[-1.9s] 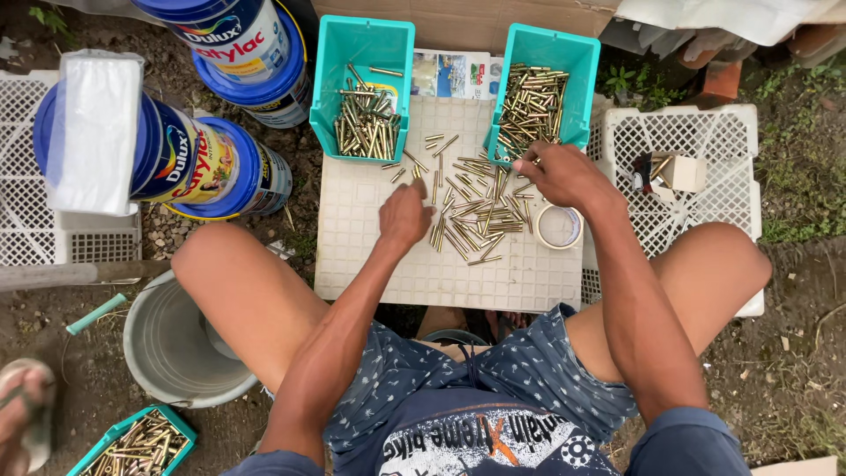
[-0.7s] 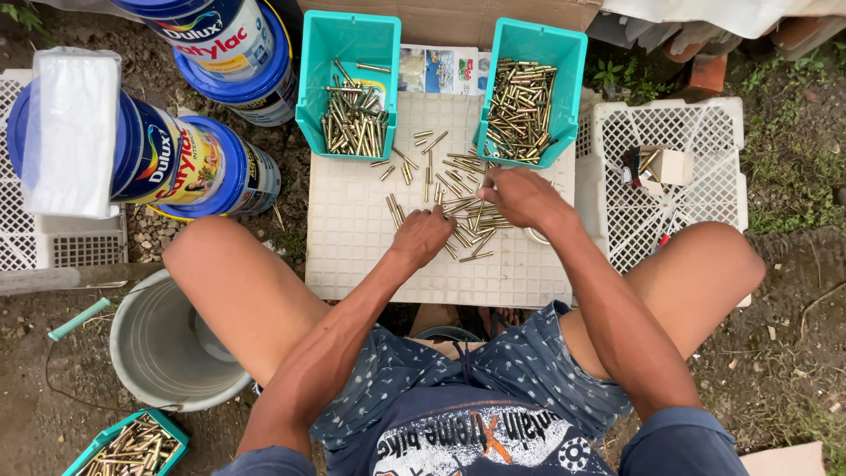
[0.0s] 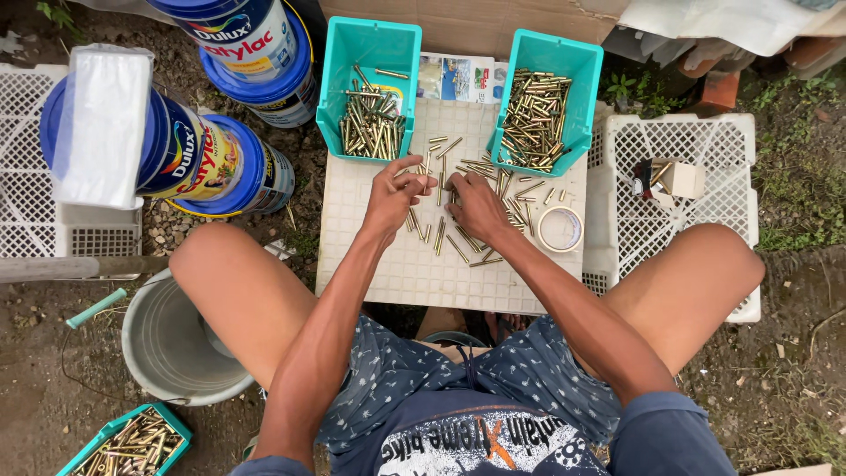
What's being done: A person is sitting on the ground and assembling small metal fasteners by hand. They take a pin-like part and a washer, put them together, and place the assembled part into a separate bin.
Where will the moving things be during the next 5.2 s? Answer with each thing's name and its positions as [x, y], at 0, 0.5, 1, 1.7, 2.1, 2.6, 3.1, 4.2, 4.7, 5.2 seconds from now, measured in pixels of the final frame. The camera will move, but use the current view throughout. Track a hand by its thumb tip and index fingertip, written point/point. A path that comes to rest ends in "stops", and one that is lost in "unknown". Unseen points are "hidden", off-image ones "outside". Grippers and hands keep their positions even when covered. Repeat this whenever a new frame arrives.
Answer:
brass anchor bolt: [411, 176] [414, 166] [429, 173] [434, 169] [445, 165] [450, 180] [429, 169] [408, 164] [400, 166] [395, 165]
brass sleeve tube: hidden [475, 163] [456, 171] [458, 166] hidden hidden hidden hidden hidden hidden
left hand: [424, 179]/[420, 162] [430, 168]/[422, 166] [450, 172]/[444, 171] [448, 169]/[443, 165] [441, 159]/[456, 162] [454, 175]/[469, 177] [425, 165]/[436, 164] [399, 160]/[411, 160] [392, 164]/[404, 162] [406, 166]/[405, 161]
right hand: [450, 207]/[449, 187] [472, 171]/[471, 160] [460, 171]/[462, 157] [467, 167]/[470, 152] [466, 171]/[474, 150] [451, 185]/[450, 168] [471, 212]/[468, 210] [454, 181]/[439, 175] [432, 190]/[422, 180] [433, 164]/[431, 154]

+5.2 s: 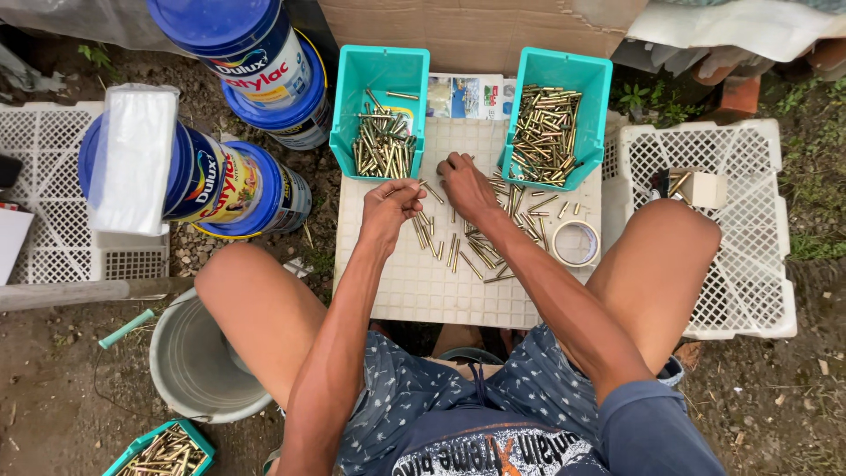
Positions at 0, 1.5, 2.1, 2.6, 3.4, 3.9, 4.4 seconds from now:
brass anchor bolt: [407, 186] [427, 190] [426, 188] [405, 184] [415, 190] [441, 196] [464, 200]
left hand: [418, 187]/[417, 182] [428, 183]/[430, 182] [428, 186]/[438, 186] [403, 180]/[411, 178] [414, 189]/[425, 187] [445, 197]/[451, 198] [467, 200]/[471, 202]
right hand: [445, 183]/[443, 174] [440, 191]/[439, 178] [461, 197]/[458, 193] [464, 214]/[461, 204] [469, 205]/[464, 199] [508, 219]/[508, 217] [556, 212]/[554, 212]

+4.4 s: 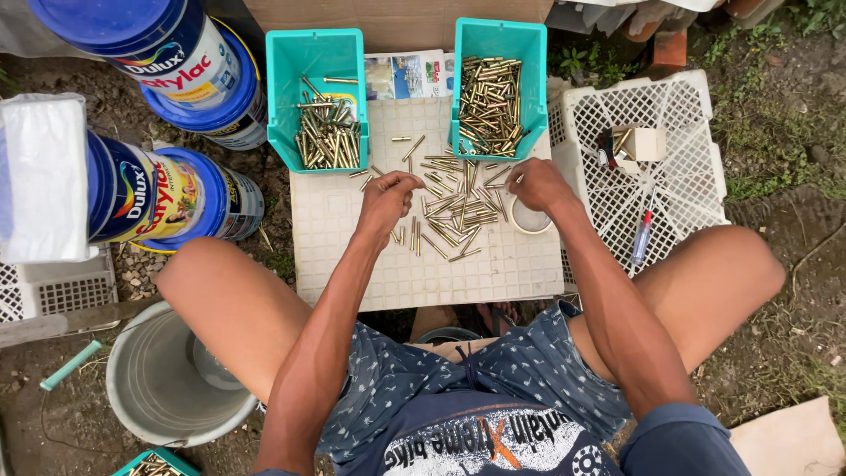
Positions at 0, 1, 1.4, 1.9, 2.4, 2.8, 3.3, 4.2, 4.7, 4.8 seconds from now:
brass anchor bolt: [414, 182] [399, 178] [391, 178] [391, 179] [389, 181] [382, 181] [385, 179] stops
left hand: [417, 182]/[421, 184] [400, 171]/[409, 178] [393, 174]/[403, 180] [392, 175]/[402, 180] [389, 177]/[399, 182] [380, 175]/[391, 178] [385, 173]/[395, 177] [398, 175]/[405, 178] [390, 173]/[400, 177] [389, 174]/[399, 179]
right hand: [509, 185]/[507, 185] [547, 163]/[547, 159] [518, 177]/[526, 179] [490, 210]/[486, 201] [467, 205]/[470, 196] [428, 221]/[441, 176] [448, 190]/[450, 161] [489, 130]/[487, 132] [484, 139]/[480, 140] [479, 140]/[479, 137]

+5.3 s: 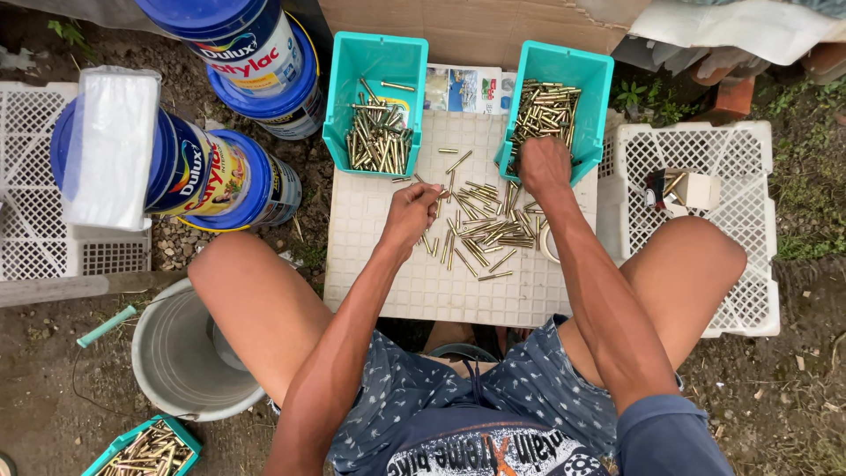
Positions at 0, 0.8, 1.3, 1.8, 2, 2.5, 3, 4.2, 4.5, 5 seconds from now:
brass anchor bolt: [439, 193] [448, 185] [457, 183] [459, 186] [455, 190] [461, 193] [458, 198] [460, 189] [460, 197] [458, 203]
small metal washer: hidden [517, 150] [474, 173] [466, 182] [460, 185] hidden hidden hidden hidden hidden
left hand: [438, 189]/[446, 195] [448, 180]/[459, 186] [455, 179]/[463, 183] [460, 177]/[465, 185] [456, 181]/[460, 188] [457, 188]/[459, 191] [458, 192]/[457, 197] [443, 184]/[456, 182] [445, 184]/[455, 190] [448, 187]/[458, 196]
right hand: [532, 164]/[532, 163] [519, 151]/[517, 141] [477, 173]/[475, 171] [468, 185]/[467, 183] [463, 189]/[461, 185] [484, 188]/[474, 177] [465, 203]/[462, 192] [481, 178]/[486, 194] [470, 201]/[485, 196] [468, 213]/[483, 212]

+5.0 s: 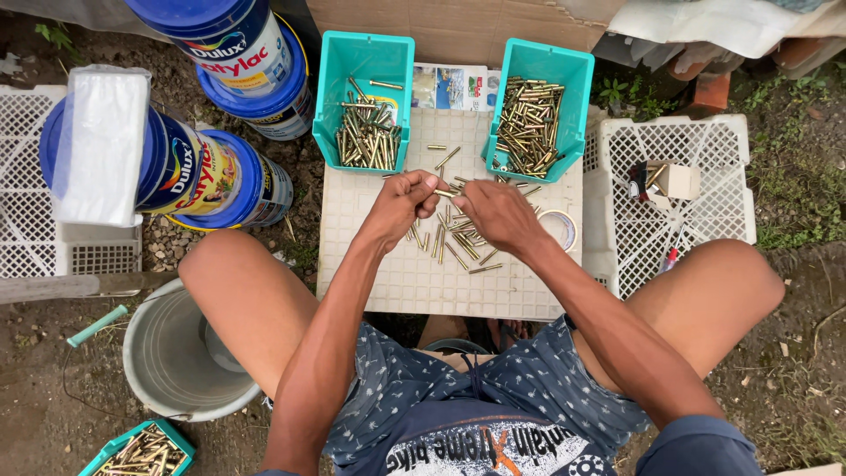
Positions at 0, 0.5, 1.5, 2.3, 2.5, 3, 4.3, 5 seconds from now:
left hand: [435, 178]/[445, 186] [434, 179]/[444, 186] [431, 178]/[442, 188] [430, 176]/[439, 185] [431, 178]/[441, 185] [434, 182]/[444, 185] [362, 167]/[358, 161] [430, 199]/[431, 199]
right hand: [456, 202]/[470, 202] [465, 181]/[467, 222] [455, 202]/[471, 201] [452, 199]/[463, 200] [463, 182]/[461, 211] [461, 179]/[466, 212] [544, 142]/[541, 145] [520, 154]/[519, 157]

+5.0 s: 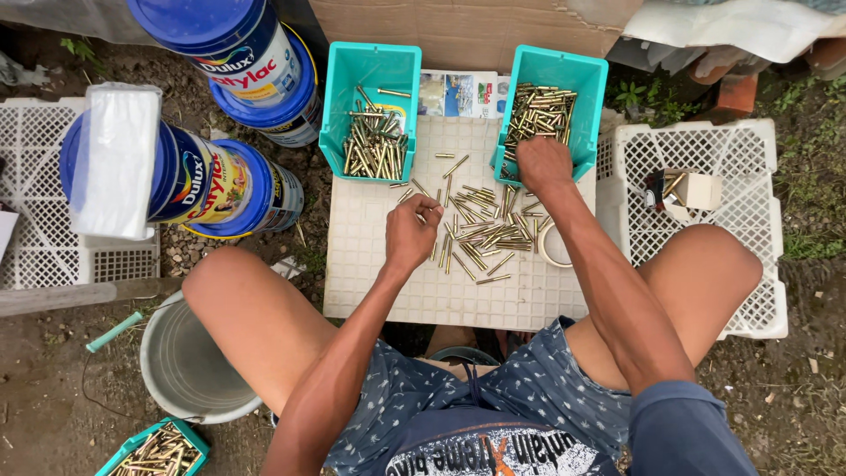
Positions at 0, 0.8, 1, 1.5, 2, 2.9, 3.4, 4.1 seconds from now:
brass anchor bolt: [422, 217] [419, 217] [417, 218] [415, 216] [421, 215] [433, 232] [421, 240] [429, 223]
left hand: [436, 210]/[437, 209] [434, 211]/[436, 210] [433, 212]/[434, 212] [432, 211]/[432, 209] [432, 215]/[433, 213] [443, 223]/[442, 224] [430, 242]/[429, 239] [440, 231]/[439, 225]
right hand: [531, 161]/[530, 164] [513, 174]/[510, 176] [512, 169]/[506, 167] [520, 155]/[515, 150] [519, 165]/[516, 158] [455, 209]/[457, 207] [447, 224]/[452, 220] [438, 200]/[439, 195]

